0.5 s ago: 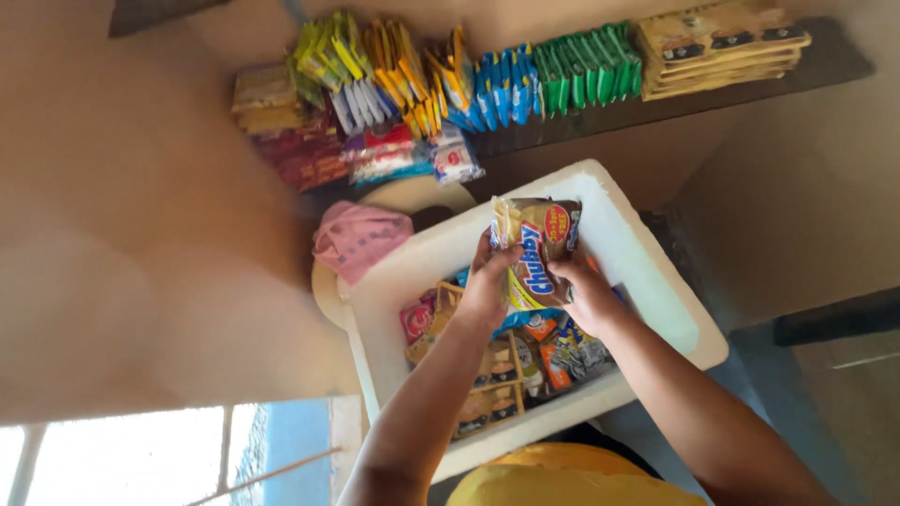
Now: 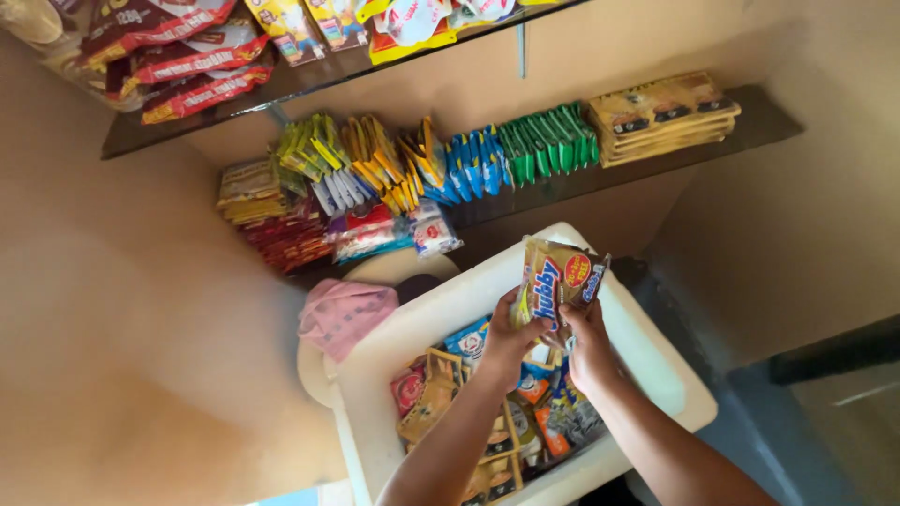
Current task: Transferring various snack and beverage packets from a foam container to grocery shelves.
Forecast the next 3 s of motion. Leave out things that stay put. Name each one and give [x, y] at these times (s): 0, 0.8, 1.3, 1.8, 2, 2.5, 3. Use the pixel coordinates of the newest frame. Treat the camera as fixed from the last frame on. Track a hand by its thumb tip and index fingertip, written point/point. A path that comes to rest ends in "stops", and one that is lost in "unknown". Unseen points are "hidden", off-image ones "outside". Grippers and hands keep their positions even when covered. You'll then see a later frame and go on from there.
brown Chubby snack packet: [560, 285] [728, 175] [737, 128] [722, 108] [710, 114] [721, 109] hidden
left hand: [548, 325]/[525, 291] [690, 201]/[655, 188] [730, 173]/[719, 164] [708, 152]/[700, 147] [704, 161]/[703, 162] [640, 231]/[642, 225] [563, 331]/[557, 324]
right hand: [566, 311]/[573, 290] [741, 192]/[704, 188] [743, 132]/[733, 135] [717, 128]/[717, 110] [726, 129]/[735, 119] [708, 202]/[734, 184] [549, 317]/[543, 309]

